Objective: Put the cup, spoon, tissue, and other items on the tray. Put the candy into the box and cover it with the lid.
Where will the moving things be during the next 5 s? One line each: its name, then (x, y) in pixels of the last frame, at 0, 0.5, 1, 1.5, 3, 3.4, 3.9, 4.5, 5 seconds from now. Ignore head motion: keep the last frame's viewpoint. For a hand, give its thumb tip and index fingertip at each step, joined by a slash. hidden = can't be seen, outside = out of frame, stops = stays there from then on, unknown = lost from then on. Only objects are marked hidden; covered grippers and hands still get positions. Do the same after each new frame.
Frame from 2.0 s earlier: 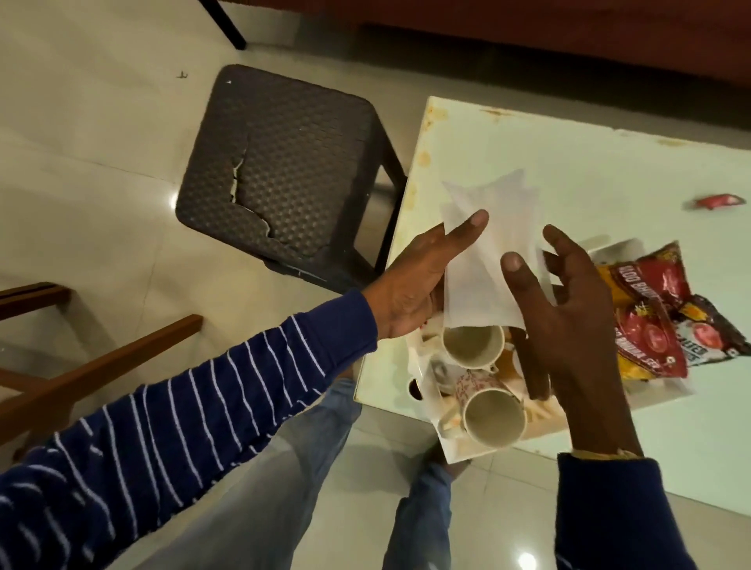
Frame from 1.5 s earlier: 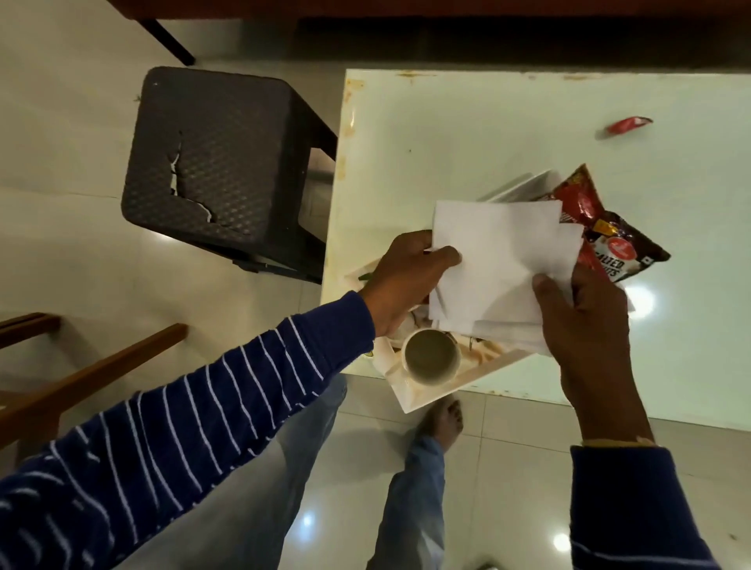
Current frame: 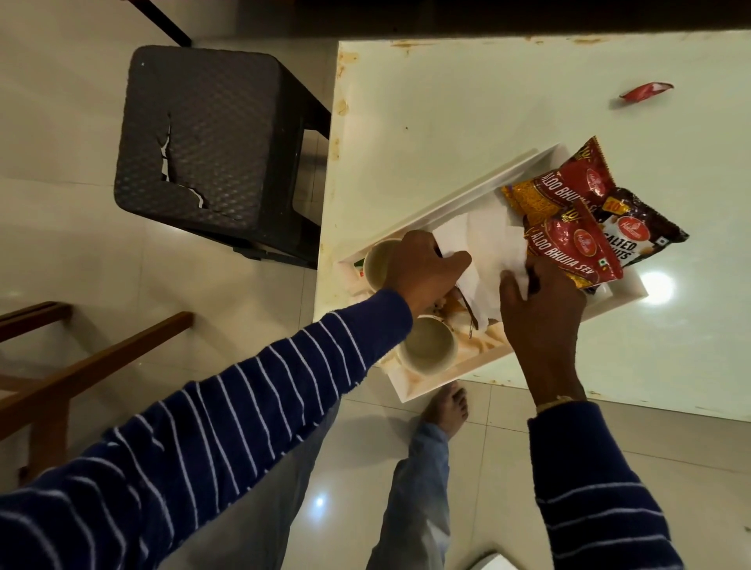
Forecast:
white paper tissues: (483, 256) (475, 263) (478, 275) (478, 275) (742, 260) (725, 243) (713, 233) (738, 229) (738, 229)
white patterned serving tray: (487, 276) (487, 276) (487, 276) (487, 276) (744, 273) (716, 252) (691, 245) (692, 242) (673, 238)
left hand: (460, 260)/(453, 277) (461, 250)/(456, 275) (388, 218)/(384, 240) (328, 320)/(330, 328) (542, 236)/(548, 259) (537, 232)/(541, 252) (541, 219)/(537, 240) (542, 219)/(545, 229) (670, 195)/(656, 202)
right hand: (509, 270)/(516, 266) (485, 267)/(496, 254) (570, 287)/(577, 278) (657, 264)/(643, 255) outside outside outside outside outside

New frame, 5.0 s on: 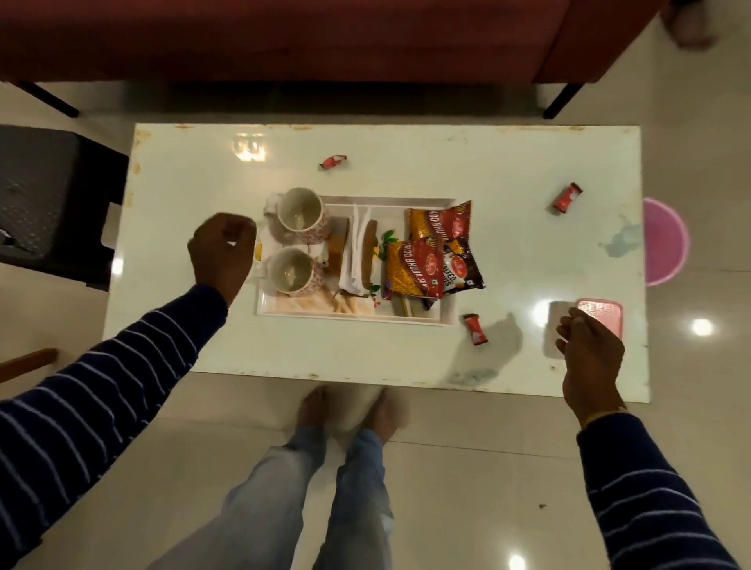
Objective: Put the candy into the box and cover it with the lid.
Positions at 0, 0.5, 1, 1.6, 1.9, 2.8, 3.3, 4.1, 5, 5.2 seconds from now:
clear plastic box: (563, 329) (563, 329) (576, 332) (566, 331) (529, 348) (447, 357) (495, 335) (500, 345) (410, 354) (389, 352)
pink box lid: (601, 319) (602, 328) (593, 324) (602, 322) (624, 328) (596, 323) stops
red wrapped candy: (474, 328) (474, 328) (474, 328) (474, 328) (474, 328) (480, 338) (484, 344) (496, 344) (410, 360) (393, 359)
red wrapped candy: (567, 197) (567, 197) (567, 197) (567, 197) (567, 197) (567, 197) (567, 197) (574, 245) (406, 344) (380, 343)
left hand: (254, 226)/(257, 230) (543, 337)/(536, 283) (582, 370)/(573, 295) (583, 365)/(569, 295) (547, 386)/(521, 312) (465, 387)/(434, 320) (511, 367)/(476, 299) (514, 377)/(478, 314) (415, 376)/(376, 314) (387, 377)/(352, 314)
right hand: (578, 323)/(570, 315) (580, 335)/(635, 317) (573, 334)/(623, 308) (609, 329)/(618, 304) (645, 337)/(636, 330) (479, 345)/(479, 332) (540, 306)/(542, 291) (575, 259)/(579, 274) (373, 172)/(368, 162) (340, 169)/(331, 159)

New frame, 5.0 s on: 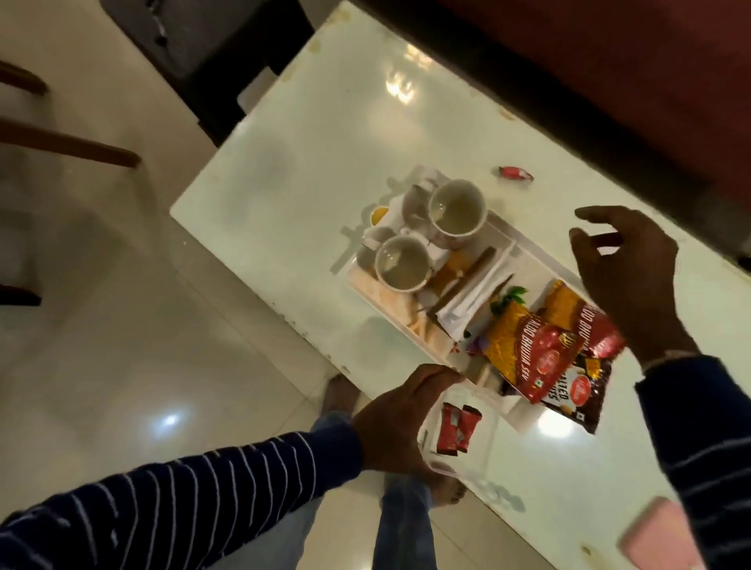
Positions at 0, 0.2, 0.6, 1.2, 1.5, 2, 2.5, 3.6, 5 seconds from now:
clear plastic box: (459, 433) (435, 410) (408, 386) (490, 426) (543, 481) (569, 514) (566, 515) (582, 565) (598, 451)
pink box lid: (663, 538) (663, 538) (663, 538) (663, 538) (663, 538) (667, 541) (615, 555) outside (612, 454)
red wrapped candy: (448, 429) (428, 411) (404, 392) (476, 424) (524, 474) (545, 501) (540, 499) hidden hidden
red wrapped candy: (467, 428) (440, 403) (412, 381) (501, 427) (554, 485) (577, 519) (569, 519) hidden hidden
red wrapped candy: (514, 173) (514, 173) (523, 243) (546, 424) (529, 452) (555, 484) (554, 486) hidden hidden
left hand: (454, 467)/(457, 371) (422, 440)/(431, 350) (401, 418)/(403, 337) (494, 476)/(490, 376) (540, 527)/(540, 424) (565, 557)/(564, 457) (556, 554)/(566, 459) outside/(603, 527) (577, 461)/(569, 455)
right hand: (572, 227)/(573, 211) (523, 188)/(520, 171) (519, 206)/(510, 199) (540, 430)/(549, 407) (682, 538)/(691, 519) (624, 543)/(700, 565) outside/(605, 535) outside/(612, 540) (665, 456)/(627, 443)

